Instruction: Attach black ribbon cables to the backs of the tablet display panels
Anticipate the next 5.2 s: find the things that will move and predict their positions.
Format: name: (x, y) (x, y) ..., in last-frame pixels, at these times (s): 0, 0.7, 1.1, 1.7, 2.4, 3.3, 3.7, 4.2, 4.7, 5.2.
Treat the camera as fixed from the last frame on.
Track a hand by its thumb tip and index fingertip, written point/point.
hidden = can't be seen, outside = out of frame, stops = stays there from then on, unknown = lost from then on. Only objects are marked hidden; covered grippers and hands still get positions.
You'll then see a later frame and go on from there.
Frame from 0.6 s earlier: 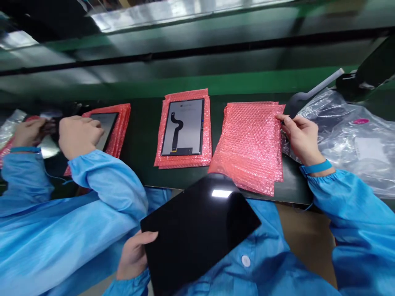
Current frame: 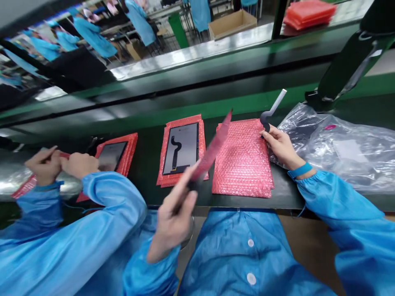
black curved ribbon cable: (266, 117) (265, 120) (258, 128) (238, 158) (235, 163) (232, 166) (230, 169) stops
right hand: (262, 133)/(261, 137) (262, 133)/(262, 138) (254, 148)/(256, 149) (240, 179)/(252, 182) (242, 181)/(245, 186) (243, 182)/(249, 188) (243, 183)/(246, 188) (241, 185)/(247, 189) (241, 183)/(248, 188) (242, 185)/(251, 190)

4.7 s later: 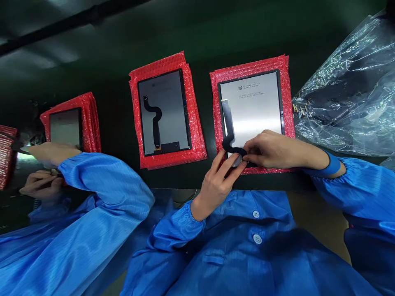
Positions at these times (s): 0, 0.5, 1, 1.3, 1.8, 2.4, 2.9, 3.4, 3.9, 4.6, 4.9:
black curved ribbon cable: (227, 142) (230, 143) (229, 140) (229, 139) (230, 138) (231, 142) (237, 140) (232, 138) (243, 174) (246, 185) (246, 183)
left hand: (231, 170)/(244, 163) (243, 180)/(247, 163) (242, 180)/(244, 161) (242, 179)/(243, 161) (243, 178)/(244, 161) (248, 178)/(252, 161) (252, 178)/(256, 160) (247, 175)/(248, 160) (247, 175)/(249, 159) (245, 178)/(248, 158) (234, 179)/(237, 167)
right hand: (244, 158)/(252, 164) (245, 160)/(255, 165) (245, 159)/(256, 163) (243, 158)/(249, 161) (241, 148)/(242, 147) (238, 150)/(246, 148) (249, 144)/(251, 144) (241, 140)/(247, 145) (249, 171)/(254, 166) (250, 175)/(250, 170) (249, 173)/(253, 168)

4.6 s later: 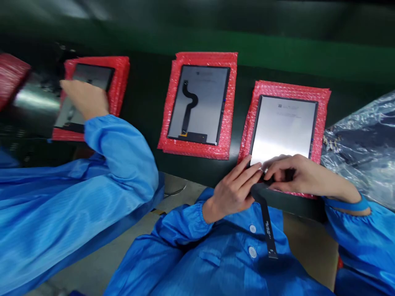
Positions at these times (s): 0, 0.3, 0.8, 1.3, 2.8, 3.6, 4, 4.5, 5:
black curved ribbon cable: (259, 196) (257, 193) (256, 148) (254, 148) (255, 146) (254, 145) (254, 146) hidden hidden
tablet display panel with silver back: (199, 104) (199, 104) (199, 104) (199, 104) (199, 104) outside (218, 21) (274, 153) (276, 152)
red bubble-wrap sleeve: (199, 106) (199, 106) (199, 106) (199, 106) (199, 106) outside (226, 47) (274, 156) (274, 148)
black curved ribbon cable: (193, 102) (193, 102) (192, 105) (193, 108) (197, 103) outside (202, 18) (266, 147) (270, 151)
left hand: (257, 188)/(265, 170) (244, 186)/(251, 176) (190, 128)/(185, 122) (181, 127)/(181, 127) (165, 114)/(167, 119) (128, 3)/outside (179, 51)/outside (248, 157)/(249, 143) (254, 169)/(259, 155)
right hand: (266, 187)/(264, 182) (264, 185)/(265, 181) (261, 165)/(266, 163) (260, 163)/(264, 163) (260, 157)/(264, 157) (259, 157)/(260, 157) (273, 146)/(266, 146) (323, 118)/(323, 106) (262, 192)/(258, 192)

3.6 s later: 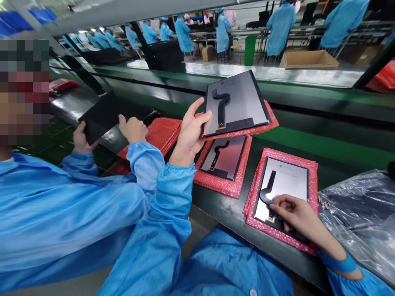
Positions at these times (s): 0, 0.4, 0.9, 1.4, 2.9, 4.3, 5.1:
tablet display panel with silver back: (236, 104) (248, 123) (282, 203) (283, 202) (287, 206) (290, 204) (290, 202)
red bubble-wrap sleeve: (241, 113) (250, 131) (282, 205) (282, 198) (284, 199) (288, 197) (287, 195)
black curved ribbon cable: (225, 100) (239, 117) (275, 198) (279, 202) (319, 206) (303, 206) (288, 201)
left hand: (212, 111)/(206, 99) (227, 128)/(219, 109) (258, 202)/(260, 190) (264, 214)/(268, 202) (264, 244)/(268, 237) (268, 249)/(269, 239) (270, 249)/(269, 238)
right hand: (268, 204)/(271, 208) (280, 195)/(275, 197) (321, 179)/(322, 171) (271, 243)/(266, 242) (285, 216)/(291, 226) (275, 218)/(282, 228) (273, 231)/(282, 242)

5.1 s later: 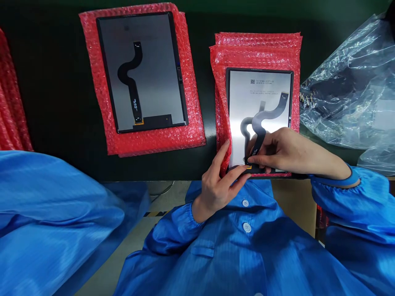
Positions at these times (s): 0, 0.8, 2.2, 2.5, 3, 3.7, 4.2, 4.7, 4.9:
tablet display panel with silver back: (259, 121) (259, 121) (258, 121) (259, 120) (259, 121) (258, 121) (257, 123) (256, 122) (249, 125)
red bubble-wrap sleeve: (256, 113) (255, 113) (254, 114) (255, 113) (255, 113) (254, 114) (251, 117) (249, 117) (243, 122)
black curved ribbon cable: (258, 121) (255, 120) (255, 119) (255, 119) (254, 121) (255, 124) (258, 137) (241, 123) (236, 117)
left hand: (248, 175)/(246, 168) (248, 174)/(244, 168) (247, 175)/(244, 168) (247, 175)/(245, 169) (247, 174)/(245, 168) (247, 174)/(243, 164) (244, 173)/(238, 160) (236, 170)/(217, 143) (220, 154)/(198, 129)
right hand: (249, 162)/(259, 166) (247, 161)/(258, 163) (244, 161)/(259, 165) (246, 161)/(258, 164) (247, 161)/(258, 164) (248, 166)/(262, 169) (246, 165)/(250, 166) (241, 162)/(248, 153) (236, 155)/(253, 147)

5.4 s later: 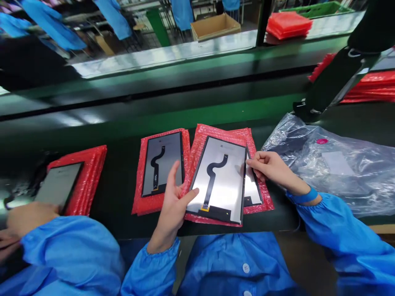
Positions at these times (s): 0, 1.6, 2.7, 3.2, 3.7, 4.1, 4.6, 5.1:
black curved ribbon cable: hidden (215, 181) (213, 177) (216, 156) (214, 172) (217, 180) stops
tablet display panel with silver back: (218, 179) (168, 163) stops
red bubble-wrap sleeve: (215, 174) (169, 166) stops
black curved ribbon cable: (211, 169) (163, 159) stops
left hand: (202, 186)/(179, 162) (208, 210)/(213, 206) (216, 205)/(223, 196) unknown
right hand: (241, 160)/(257, 167) (250, 156)/(264, 163) (227, 200)/(229, 195) (212, 181)/(224, 178) (210, 188)/(215, 186) (224, 196)/(231, 199) (231, 192)/(242, 193) (239, 194)/(240, 195)

